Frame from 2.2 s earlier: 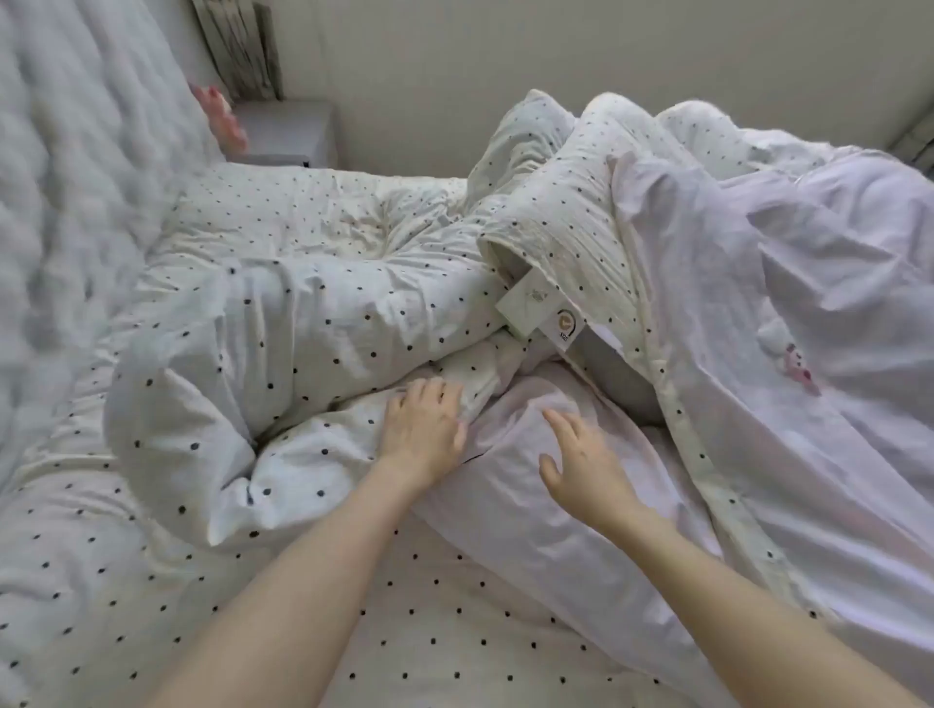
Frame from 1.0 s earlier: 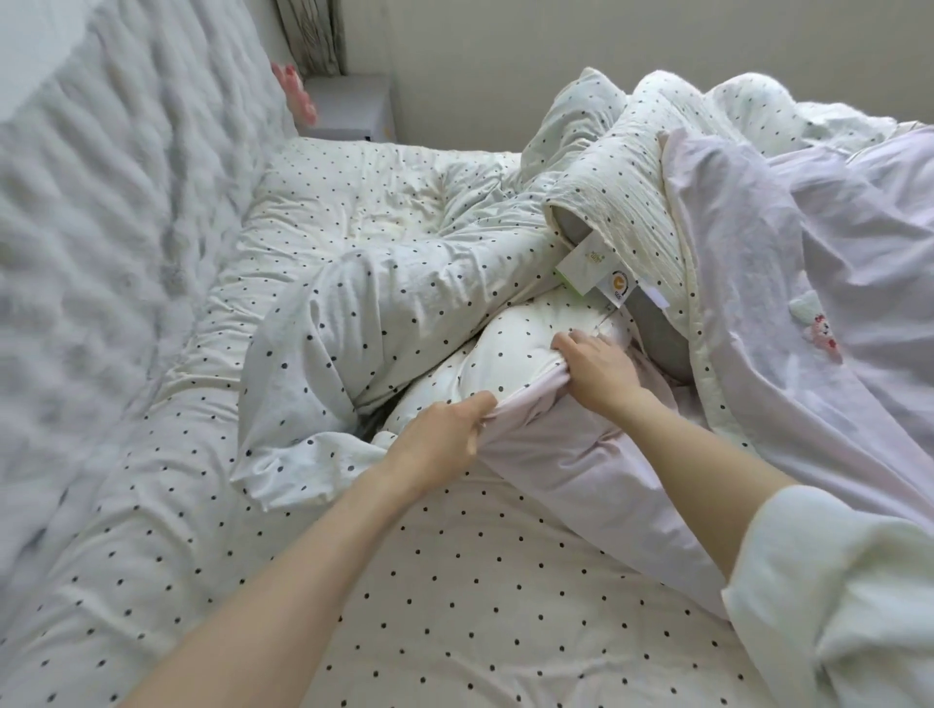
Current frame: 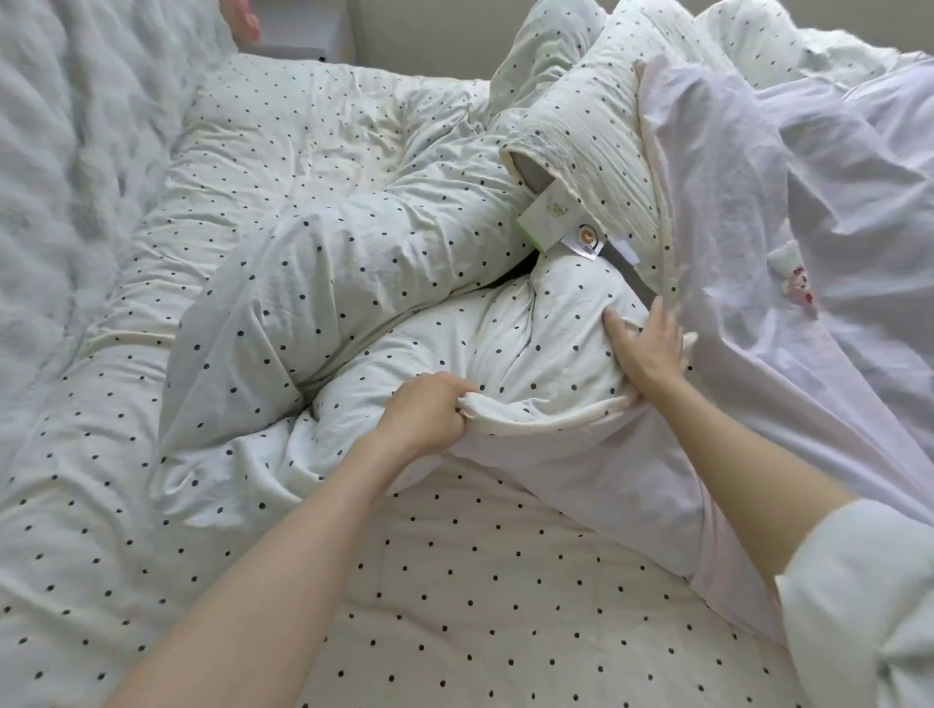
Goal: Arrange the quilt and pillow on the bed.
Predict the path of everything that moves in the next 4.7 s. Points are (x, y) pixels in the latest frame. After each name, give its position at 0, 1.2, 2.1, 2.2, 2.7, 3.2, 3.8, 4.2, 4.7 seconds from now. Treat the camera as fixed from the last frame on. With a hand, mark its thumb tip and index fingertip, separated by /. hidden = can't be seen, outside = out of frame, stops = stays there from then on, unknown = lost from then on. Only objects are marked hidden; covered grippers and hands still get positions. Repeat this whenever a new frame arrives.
white polka-dot quilt with lilac underside: (555, 343) (539, 654) outside outside outside outside outside outside (134, 597)
left hand: (439, 413)/(485, 419) outside outside outside outside outside outside outside outside
right hand: (605, 311)/(656, 297) outside outside outside outside outside outside outside (127, 447)/(41, 386)

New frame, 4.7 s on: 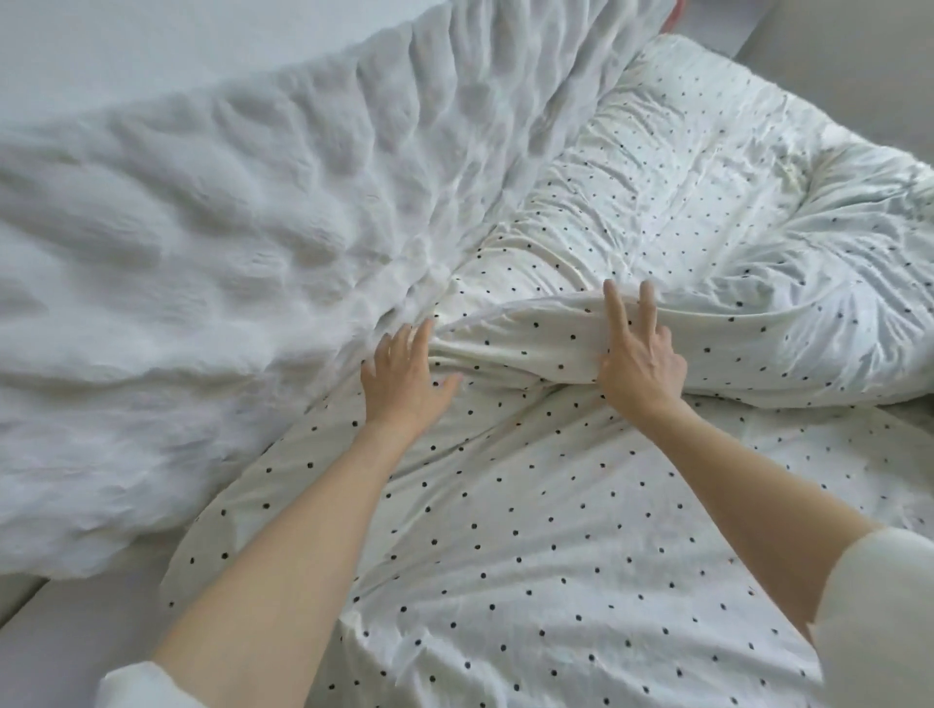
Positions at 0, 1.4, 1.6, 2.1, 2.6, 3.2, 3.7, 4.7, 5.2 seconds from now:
white polka-dot quilt with lilac underside: (598, 482) (600, 338) (612, 310) (628, 265) (636, 235) (631, 234) (623, 279) (525, 436) (469, 477)
left hand: (457, 368)/(423, 314) (491, 304)/(486, 279) (515, 232)/(493, 234) (520, 185)/(510, 182) (534, 219)/(532, 188) (529, 230)/(521, 205) (507, 267)/(502, 241) (312, 519)/(275, 485) (188, 563)/(148, 588)
right hand: (619, 358)/(609, 279) (560, 255)/(570, 254) (618, 211)/(638, 213) (625, 159)/(626, 162) (566, 193)/(572, 159) (542, 206)/(546, 180) (527, 279)/(530, 258) (378, 556)/(376, 504) (307, 630)/(309, 558)

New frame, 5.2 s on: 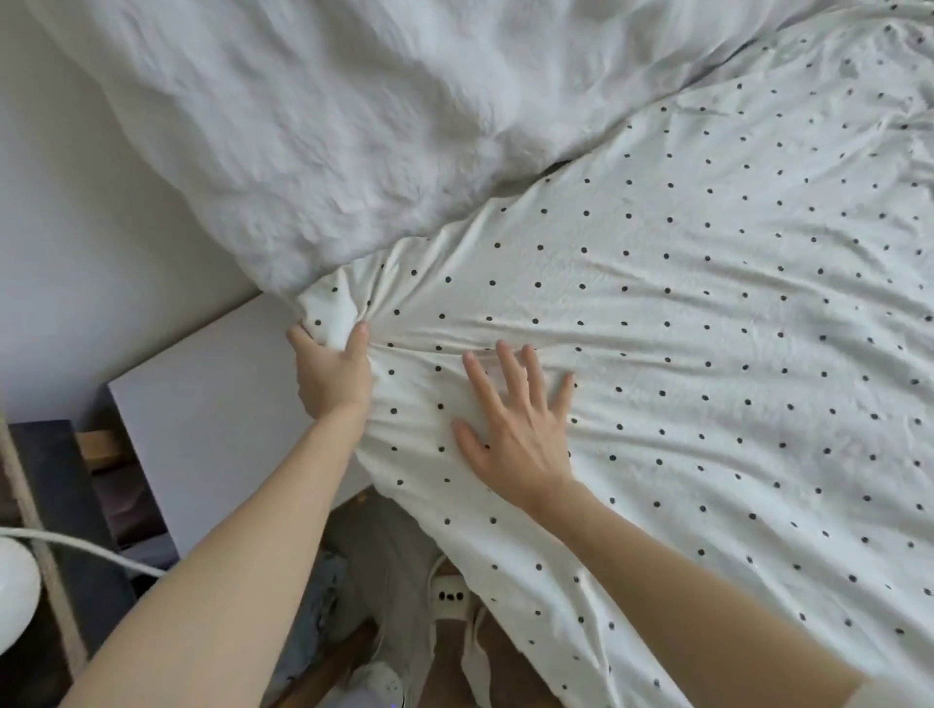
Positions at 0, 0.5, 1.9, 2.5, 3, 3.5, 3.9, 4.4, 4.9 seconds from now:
white polka-dot quilt with lilac underside: (671, 336) (661, 362) (781, 590) outside outside outside outside outside outside
left hand: (361, 320)/(322, 330) (391, 345)/(332, 346) (604, 699)/(587, 694) outside outside outside outside outside outside
right hand: (456, 419)/(470, 358) (469, 427)/(467, 373) outside outside outside outside outside outside outside

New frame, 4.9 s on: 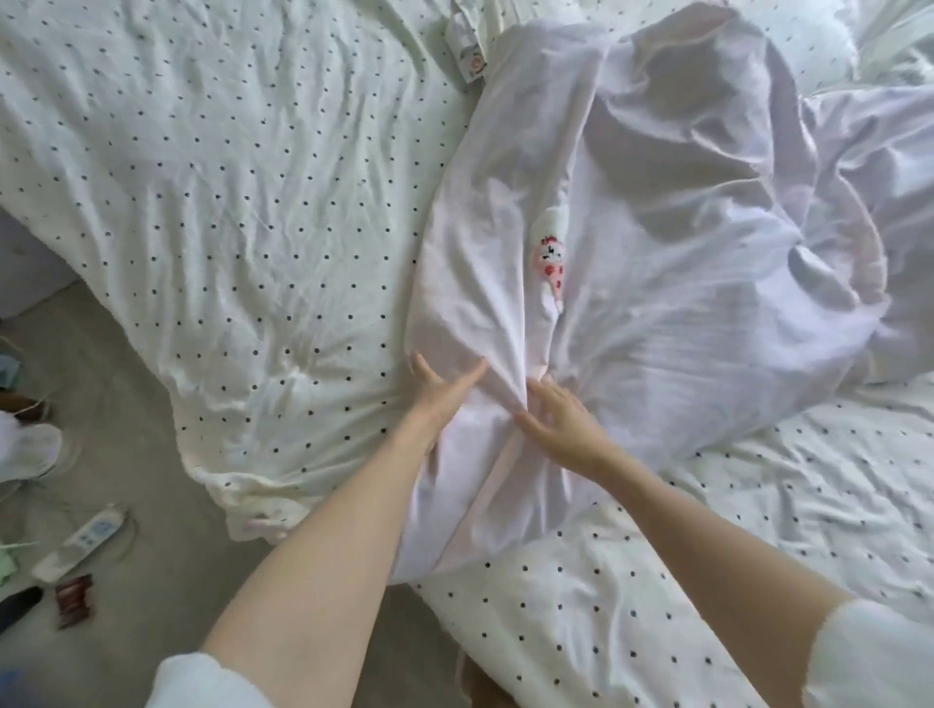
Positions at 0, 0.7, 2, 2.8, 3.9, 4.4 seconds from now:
white polka-dot quilt with lilac underside: (482, 248) (494, 311) (584, 422) outside outside outside
left hand: (483, 357)/(412, 352) (529, 579)/(531, 556) (556, 505)/(509, 498) outside outside outside
right hand: (515, 410)/(520, 384) (550, 434)/(554, 425) (604, 600)/(586, 589) outside outside outside

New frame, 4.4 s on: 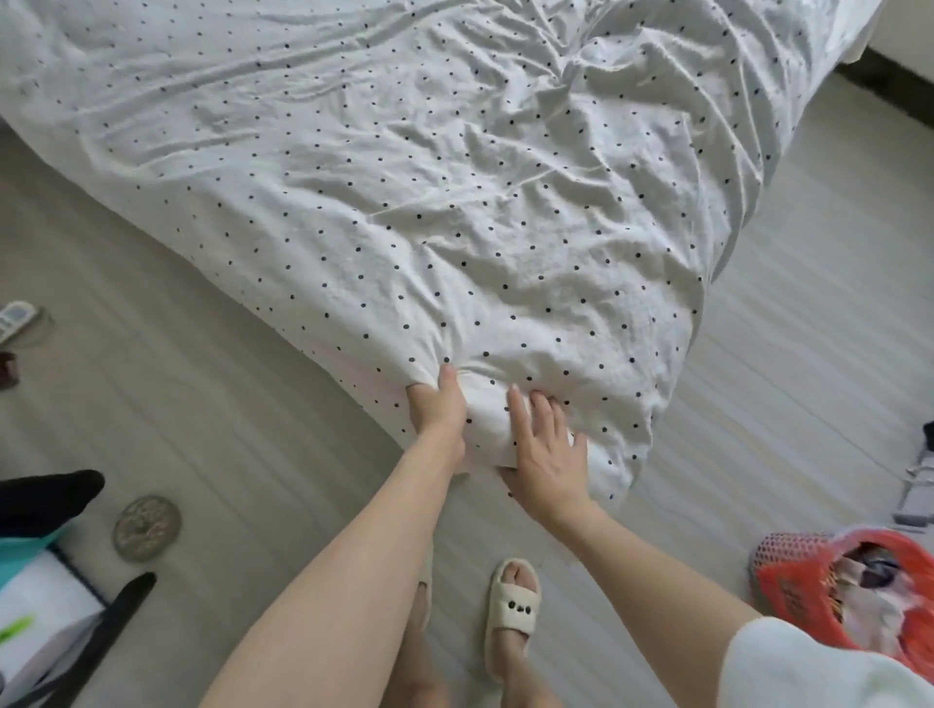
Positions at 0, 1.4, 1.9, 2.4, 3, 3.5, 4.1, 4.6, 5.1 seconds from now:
white polka-dot quilt with lilac underside: (438, 204) (406, 259) (470, 93) (509, 90) (509, 64) (558, 59) (597, 31) (656, 69) (596, 136)
left hand: (446, 362)/(440, 386) (433, 447)/(426, 432) (628, 223)/(595, 212) (642, 137)/(578, 128) (631, 75)/(597, 93) (691, 82)/(662, 60) (770, 2)/outside (818, 145)/(806, 120) (689, 198)/(664, 157)
right hand: (502, 462)/(515, 386) (506, 437)/(491, 423) (727, 251)/(711, 233) (721, 137)/(717, 118) (666, 66)/(667, 76) (764, 104)/(760, 112) outside/(807, 12) (884, 137)/(863, 148) (713, 198)/(708, 153)

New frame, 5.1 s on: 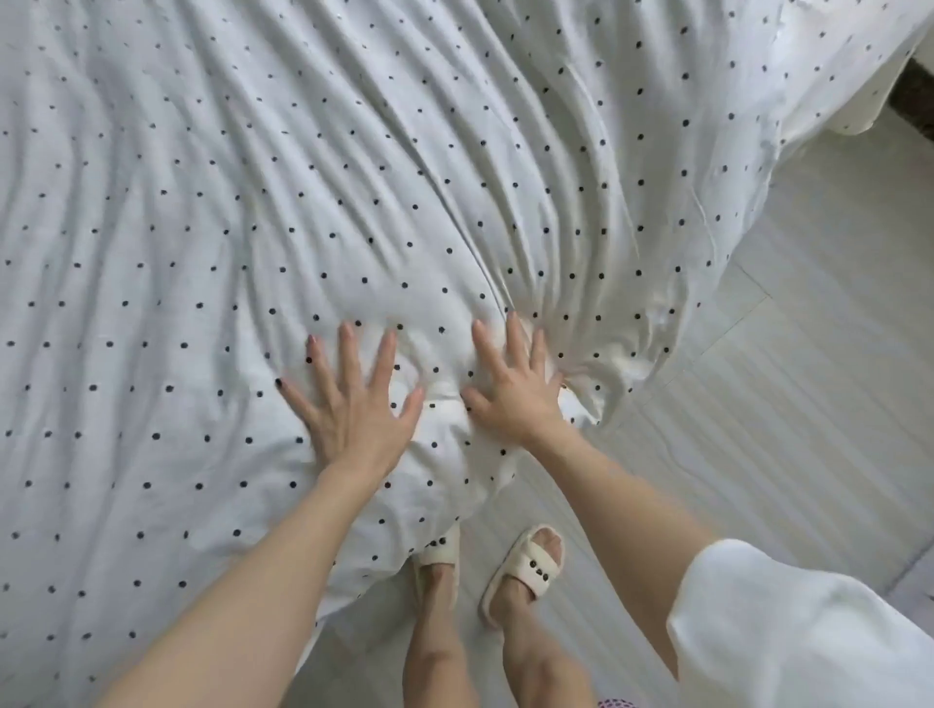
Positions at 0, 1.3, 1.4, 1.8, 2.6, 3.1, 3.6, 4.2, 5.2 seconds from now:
white polka-dot quilt with lilac underside: (350, 263) (451, 85) (451, 85) (509, 38) outside outside outside outside outside
left hand: (420, 387)/(388, 327) (663, 94)/(650, 51) (722, 46)/outside (720, 42)/outside outside (889, 42)/outside outside outside outside
right hand: (469, 384)/(476, 319) (776, 121)/(786, 105) (778, 108)/(775, 103) (719, 68)/(712, 91) outside/(740, 4) outside outside outside outside

